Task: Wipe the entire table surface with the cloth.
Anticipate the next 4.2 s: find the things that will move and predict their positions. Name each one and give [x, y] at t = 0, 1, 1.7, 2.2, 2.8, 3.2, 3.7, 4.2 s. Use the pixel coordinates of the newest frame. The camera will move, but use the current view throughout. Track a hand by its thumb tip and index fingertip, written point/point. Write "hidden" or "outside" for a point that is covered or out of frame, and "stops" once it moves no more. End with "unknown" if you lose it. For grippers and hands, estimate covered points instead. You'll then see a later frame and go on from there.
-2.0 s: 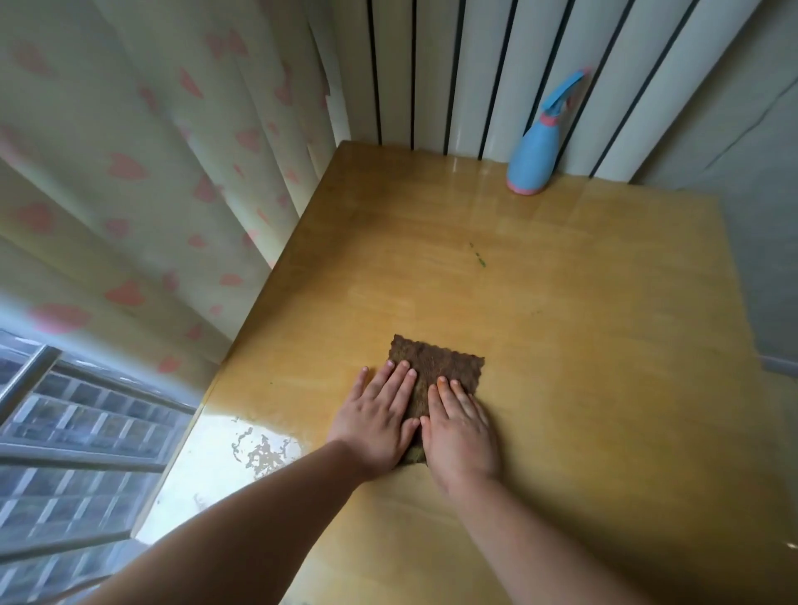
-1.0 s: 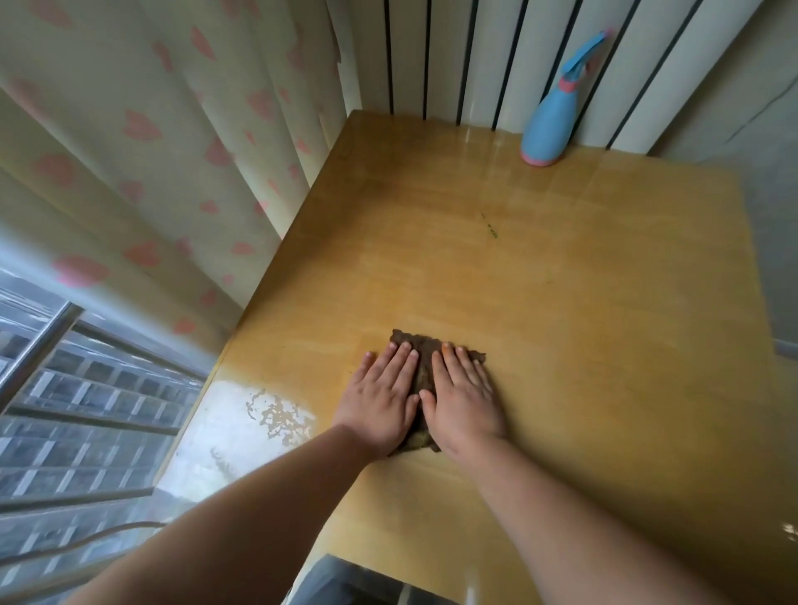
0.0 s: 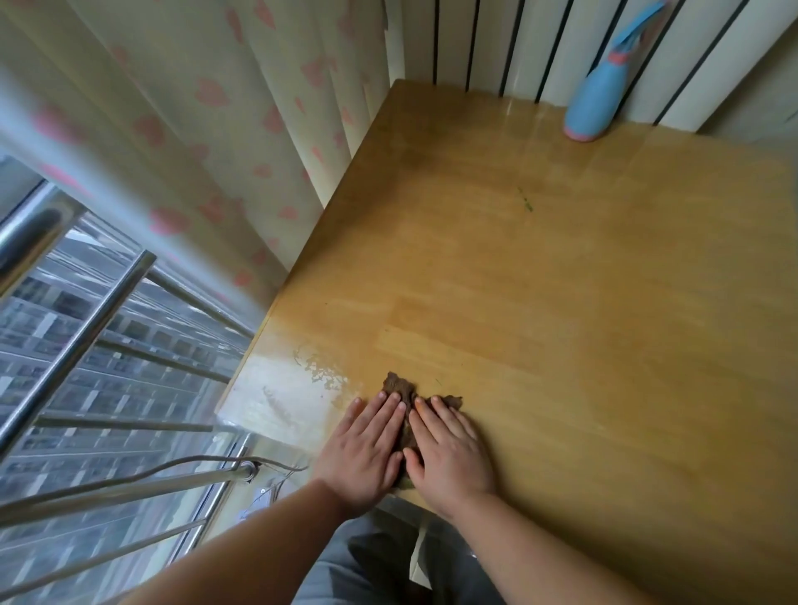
brown cloth: [408, 430] [416, 449] [446, 461] [485, 479] [536, 492] [575, 505] [659, 540] [755, 590]
left hand: [399, 451]/[397, 408] [412, 477]/[405, 430] [444, 476]/[438, 435] [474, 504]/[478, 449] [527, 512]/[527, 465] [567, 525]/[568, 477] [663, 562]/[654, 512] outside/[752, 556]
right hand: [410, 450]/[417, 424] [423, 477]/[423, 451] [452, 490]/[455, 457] [491, 514]/[494, 475] [537, 513]/[549, 480] [575, 525]/[587, 495] [646, 557]/[677, 532] outside/[764, 581]

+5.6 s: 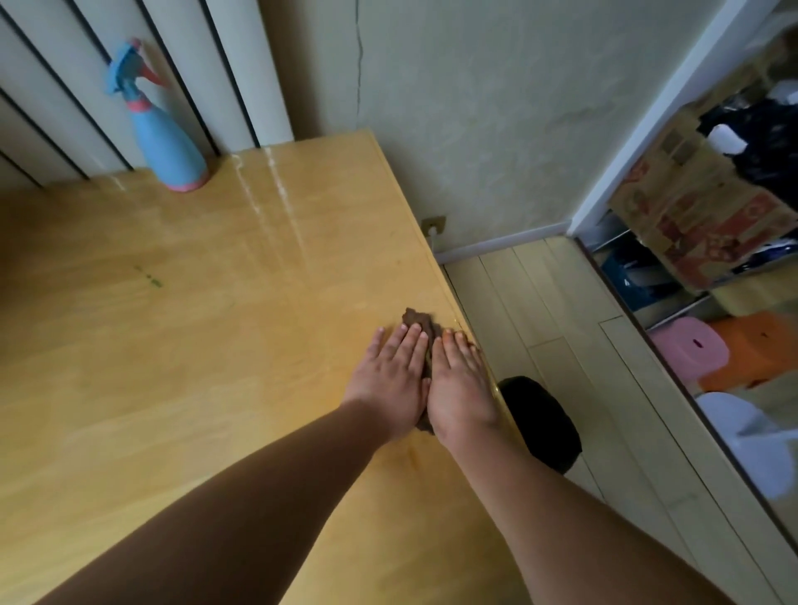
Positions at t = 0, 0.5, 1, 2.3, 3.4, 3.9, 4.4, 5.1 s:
brown cloth: [428, 364] [405, 436] [380, 400] [274, 453] [199, 407] [193, 482] [184, 390] [190, 295]
left hand: [429, 370]/[424, 327] [405, 460]/[403, 403] [380, 412]/[377, 363] [264, 483]/[259, 423] [195, 415]/[187, 369] [184, 508]/[185, 490] [175, 400]/[176, 351] [189, 295]/[180, 262]
right hand: [430, 365]/[441, 322] [407, 470]/[416, 440] [384, 404]/[394, 365] [292, 501]/[296, 454] [207, 411]/[204, 357] [194, 527]/[214, 492] [189, 392]/[189, 350] [186, 290]/[186, 259]

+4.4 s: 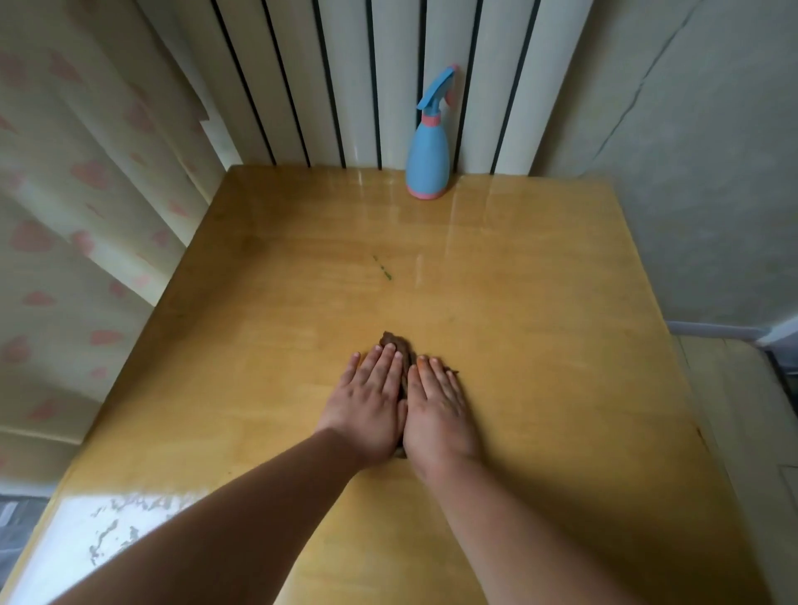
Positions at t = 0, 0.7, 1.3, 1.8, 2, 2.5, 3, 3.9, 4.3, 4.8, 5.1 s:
brown cloth: [404, 387] [416, 297] [459, 240] [483, 203] [484, 199] [524, 198] [592, 194] [611, 256] [628, 310] [625, 296] [607, 241]
left hand: [406, 397]/[401, 347] [417, 297]/[414, 264] [459, 239]/[451, 212] [484, 200]/[478, 180] [486, 195]/[479, 174] [525, 194]/[517, 172] [593, 190]/[585, 170] [615, 254]/[605, 230] [632, 310]/[622, 277] [628, 296]/[621, 264] [608, 239]/[601, 213]
right hand: [407, 390]/[413, 351] [417, 293]/[422, 264] [461, 238]/[474, 216] [485, 200]/[486, 177] [487, 196]/[486, 170] [533, 186]/[523, 174] [600, 188]/[593, 178] [621, 253]/[626, 231] [637, 310]/[647, 283] [630, 294]/[644, 268] [610, 238]/[625, 216]

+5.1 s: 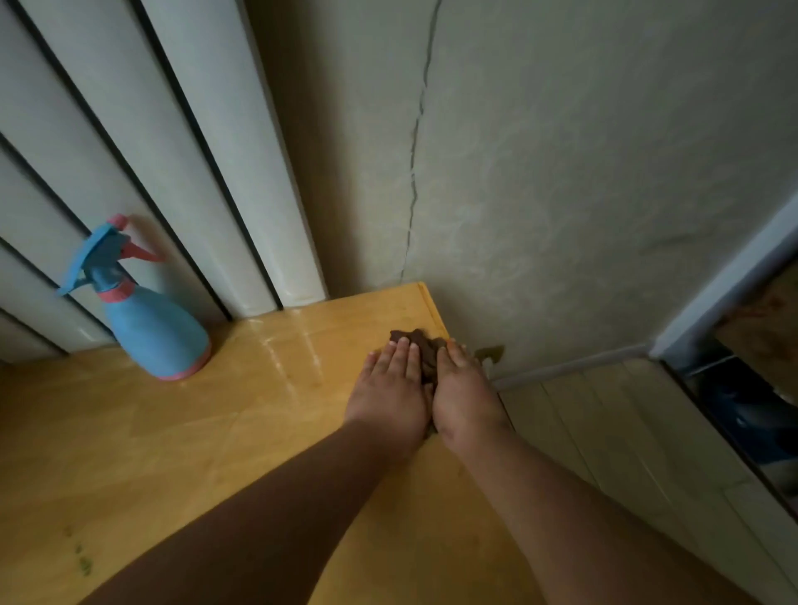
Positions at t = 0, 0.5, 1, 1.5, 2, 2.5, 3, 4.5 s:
brown cloth: [429, 372] [408, 309] [379, 321] [392, 320] [396, 301] [380, 330] [370, 334] [359, 282]
left hand: [426, 374]/[413, 335] [406, 310]/[393, 282] [394, 329]/[370, 290] [389, 324]/[380, 295] [397, 308]/[384, 280] [365, 315]/[368, 319] [327, 318]/[321, 304] [331, 313]/[333, 320]
right hand: [431, 369]/[443, 331] [406, 309]/[416, 274] [382, 305]/[377, 282] [394, 323]/[421, 292] [404, 292]/[418, 269] [387, 297]/[372, 301] [388, 301]/[393, 285] [351, 278]/[360, 284]

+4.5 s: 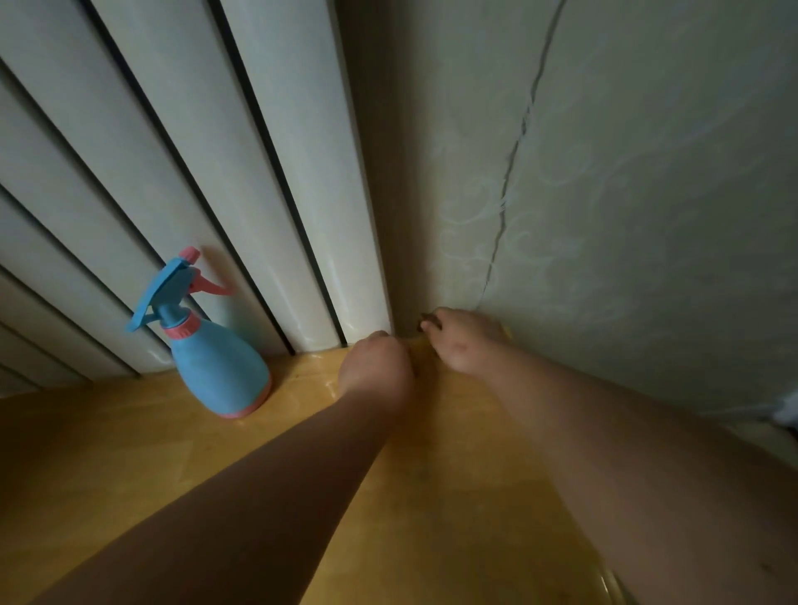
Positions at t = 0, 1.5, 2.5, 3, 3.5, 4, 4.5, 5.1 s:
brown cloth: [430, 322] [522, 367] [514, 344] [535, 383] [525, 380] outside [564, 478] [488, 334]
left hand: [398, 358]/[399, 365] [423, 363]/[430, 363] [507, 423]/[496, 327] [523, 459]/[503, 343] [503, 442]/[494, 342] [551, 575]/[528, 422] [522, 535]/[506, 388] [504, 490]/[482, 358]
right hand: [423, 318]/[431, 323] [519, 359]/[516, 386] [514, 346]/[503, 364] [532, 382]/[520, 401] [519, 393]/[519, 401] [617, 591]/[594, 572] [571, 479]/[561, 451] [491, 313]/[468, 319]

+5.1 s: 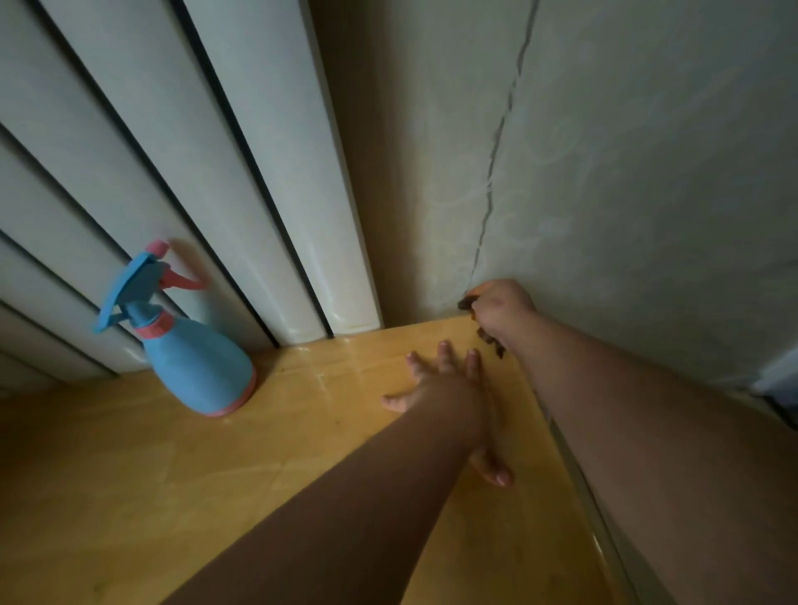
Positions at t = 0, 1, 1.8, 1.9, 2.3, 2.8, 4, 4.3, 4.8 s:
brown cloth: [478, 319] [497, 303] [475, 307] [473, 305] [498, 296] [465, 314] outside outside outside
left hand: [497, 476]/[472, 344] [497, 479]/[475, 347] [498, 478]/[474, 348] [498, 477]/[475, 347] [498, 475]/[475, 348] [498, 476]/[472, 346] outside/[578, 524] outside outside
right hand: [480, 298]/[457, 304] [502, 284]/[498, 271] [474, 296]/[470, 285] [463, 307]/[461, 288] [500, 275]/[508, 260] [475, 311]/[467, 299] outside outside outside

